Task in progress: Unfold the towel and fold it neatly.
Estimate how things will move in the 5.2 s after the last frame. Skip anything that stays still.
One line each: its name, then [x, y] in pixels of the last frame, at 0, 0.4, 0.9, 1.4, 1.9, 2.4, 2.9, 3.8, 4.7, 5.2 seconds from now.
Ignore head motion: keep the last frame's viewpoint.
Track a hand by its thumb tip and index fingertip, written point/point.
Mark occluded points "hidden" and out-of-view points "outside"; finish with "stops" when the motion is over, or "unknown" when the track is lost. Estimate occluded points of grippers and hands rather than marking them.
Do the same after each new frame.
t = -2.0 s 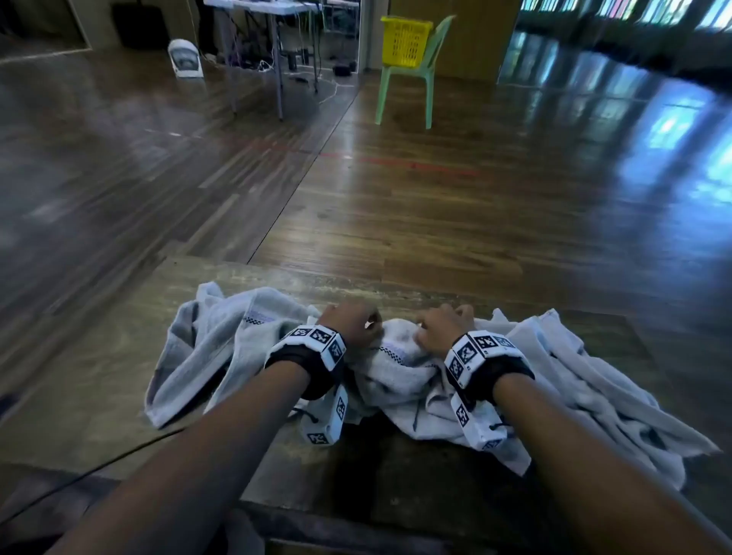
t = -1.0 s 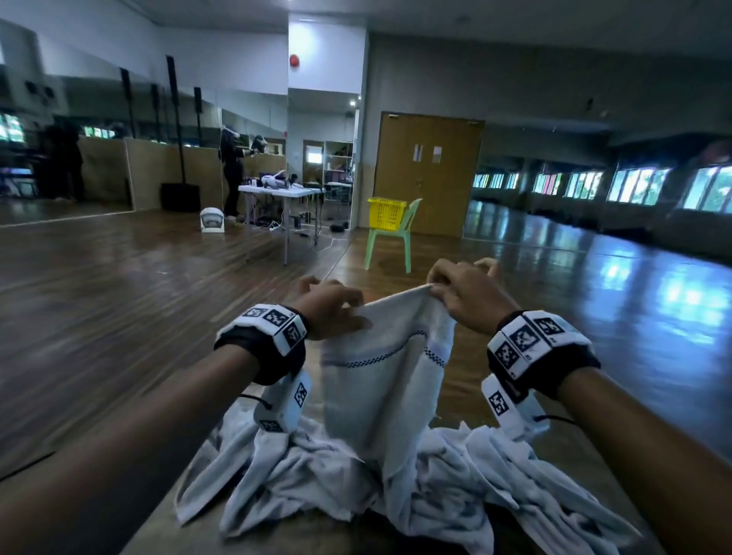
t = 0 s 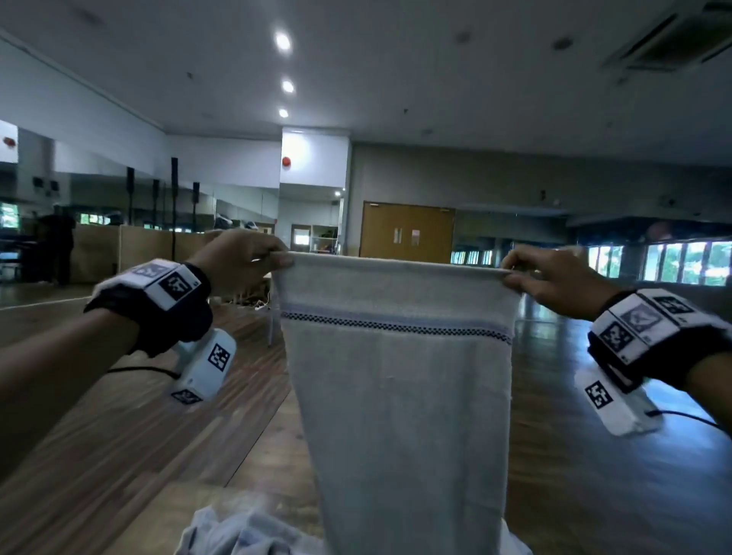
white towel with checkered stripe: [403, 423] [381, 345] [378, 404] [380, 403] [364, 541] outside outside outside outside outside
left hand: [290, 260]/[290, 264] [285, 133]/[282, 137] [286, 259]/[281, 261] [284, 224]/[280, 223] [277, 390]/[257, 399] outside outside outside outside outside
right hand: [501, 278]/[501, 277] [522, 152]/[527, 149] [475, 265]/[478, 268] [491, 232]/[496, 235] [467, 399]/[473, 404] outside outside outside outside outside

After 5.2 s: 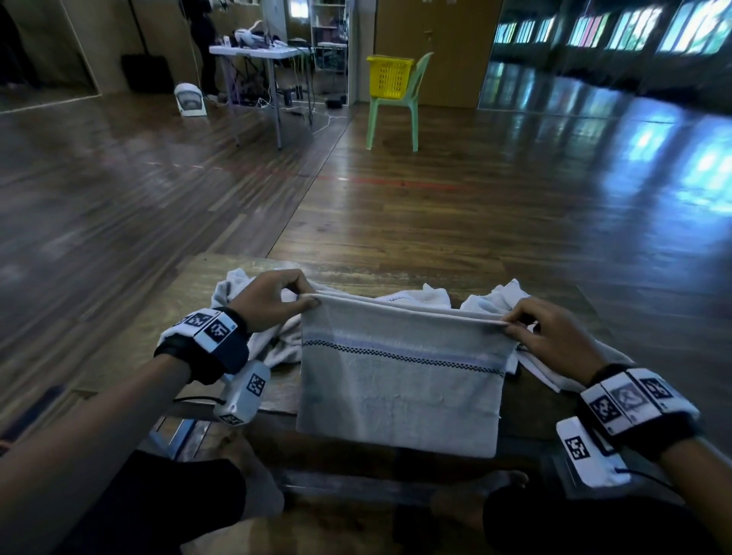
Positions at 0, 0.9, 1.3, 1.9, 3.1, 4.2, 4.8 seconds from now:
white towel with checkered stripe: [401, 375] [388, 380] [393, 294] [388, 381] [372, 392] [381, 391] [383, 395]
left hand: [322, 301]/[310, 300] [280, 308]/[277, 298] [291, 197]/[284, 197] [296, 367]/[284, 361] [315, 350]/[314, 345] [304, 390]/[304, 386] [308, 392]/[312, 387]
right hand: [504, 330]/[506, 330] [519, 329]/[525, 323] [520, 216]/[521, 205] [492, 374]/[493, 378] [450, 404]/[410, 388] [442, 430]/[439, 430] [450, 407]/[446, 403]

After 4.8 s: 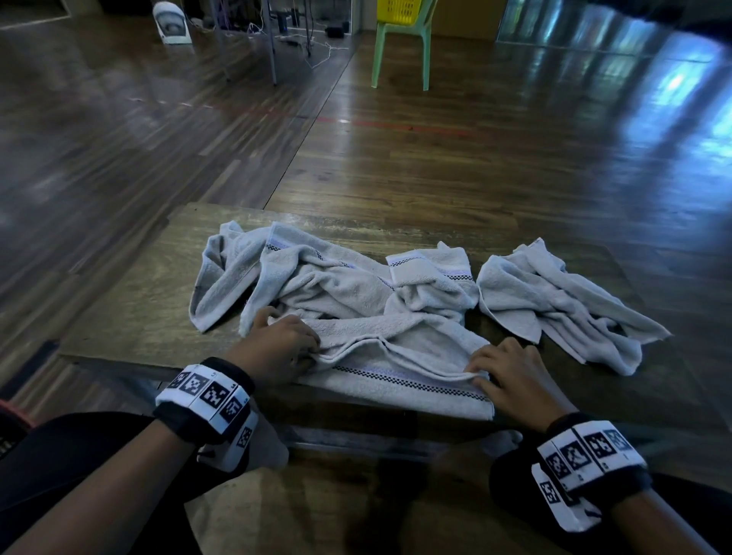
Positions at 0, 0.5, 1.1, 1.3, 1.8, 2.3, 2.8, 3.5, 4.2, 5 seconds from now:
white towel with checkered stripe: [395, 364] [397, 366] [393, 366] [393, 365] [397, 352] [394, 375] [397, 295] [391, 325] [391, 325] [372, 330]
left hand: [313, 360]/[317, 354] [310, 343]/[311, 339] [304, 330]/[291, 327] [304, 330]/[291, 329] [291, 313]/[294, 291] [257, 329]/[251, 322] [298, 239]/[288, 233] [291, 358]/[292, 356] [351, 378]/[357, 370] [304, 347]/[292, 350]
right hand: [468, 378]/[463, 373] [491, 364]/[488, 354] [493, 359]/[488, 347] [491, 357]/[488, 331] [514, 353]/[510, 333] [540, 364]/[545, 356] [524, 271]/[528, 264] [492, 388]/[487, 378] [441, 380]/[442, 372] [338, 294]/[335, 286]

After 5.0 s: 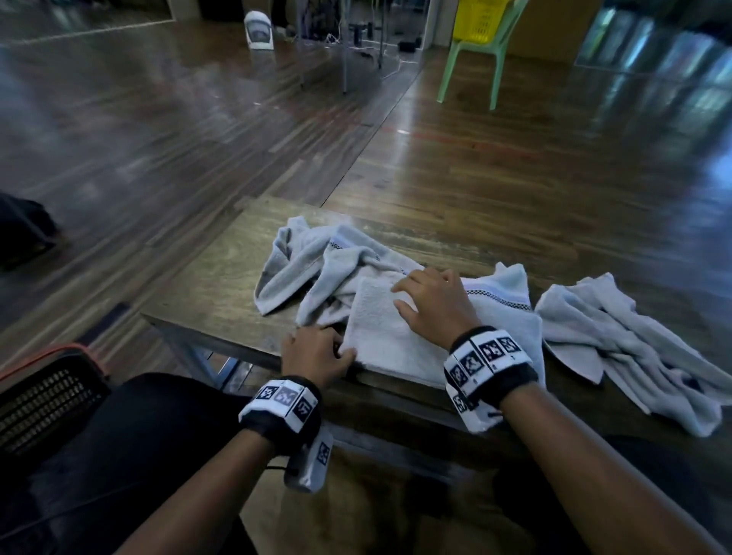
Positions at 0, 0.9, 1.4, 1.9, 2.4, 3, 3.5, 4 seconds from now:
white towel with checkered stripe: [423, 340] [418, 317] [499, 341] [484, 342] [483, 344] [492, 352] [499, 328] [461, 358]
left hand: [354, 346]/[342, 347] [343, 308]/[337, 302] [465, 362]/[462, 346] [505, 425]/[510, 408] [500, 423]/[507, 404] [522, 322]/[519, 284] [514, 286]/[502, 279] [434, 325]/[418, 311]
right hand: [396, 300]/[393, 291] [389, 235]/[388, 232] [507, 272]/[502, 275] [535, 322]/[534, 315] [534, 326]/[530, 316] [540, 329]/[544, 331] [529, 354]/[525, 329] [508, 343]/[510, 337]

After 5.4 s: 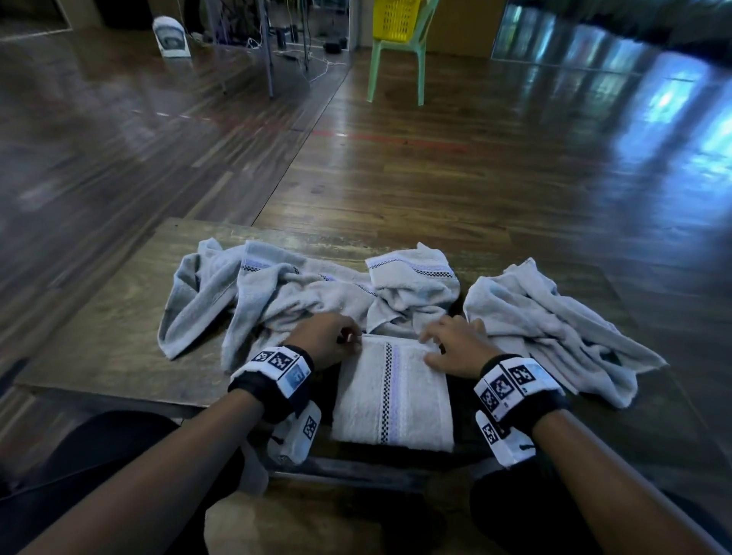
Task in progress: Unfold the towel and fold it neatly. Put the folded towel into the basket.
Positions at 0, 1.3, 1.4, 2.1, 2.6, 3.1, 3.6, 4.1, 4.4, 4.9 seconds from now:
white towel with checkered stripe: [392, 391] [399, 390] [399, 388] [405, 385] [405, 385] [398, 383] [399, 386] [396, 409] [389, 429] [276, 391]
left hand: [358, 347]/[359, 337] [375, 330]/[374, 331] [373, 328]/[373, 328] [398, 370]/[401, 343] [392, 362]/[378, 327] [356, 361]/[346, 359] [362, 375]/[342, 382] [358, 394]/[353, 405] [340, 408]/[340, 413] [135, 396]/[156, 380]
right hand: [424, 351]/[420, 337] [439, 347]/[438, 346] [440, 344]/[440, 343] [422, 364]/[416, 347] [426, 364]/[431, 335] [448, 362]/[453, 384] [431, 375]/[442, 392] [433, 402]/[429, 404] [438, 421]/[431, 428] [362, 344]/[352, 369]

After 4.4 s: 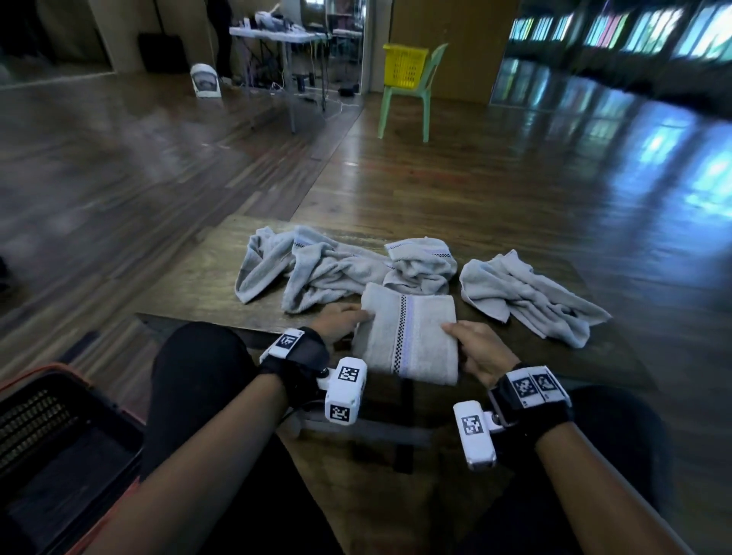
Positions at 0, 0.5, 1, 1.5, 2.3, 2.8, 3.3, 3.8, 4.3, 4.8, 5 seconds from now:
white towel with checkered stripe: [407, 334] [359, 256] [53, 311] outside [29, 470] [44, 466] [50, 467] stops
left hand: [375, 314]/[375, 318] [303, 237]/[308, 237] outside outside outside/[1, 494] [8, 493]/[20, 489] [42, 484]/[13, 476] [41, 486]/[26, 494] outside outside [67, 221]/[45, 226]
right hand: [440, 324]/[436, 329] [404, 225]/[398, 239] [118, 249]/[116, 264] outside [61, 436]/[66, 444] [62, 440]/[72, 443] [72, 452]/[64, 439] [71, 461]/[79, 454] [3, 387]/[24, 379] [101, 242]/[119, 234] [207, 219]/[223, 212]

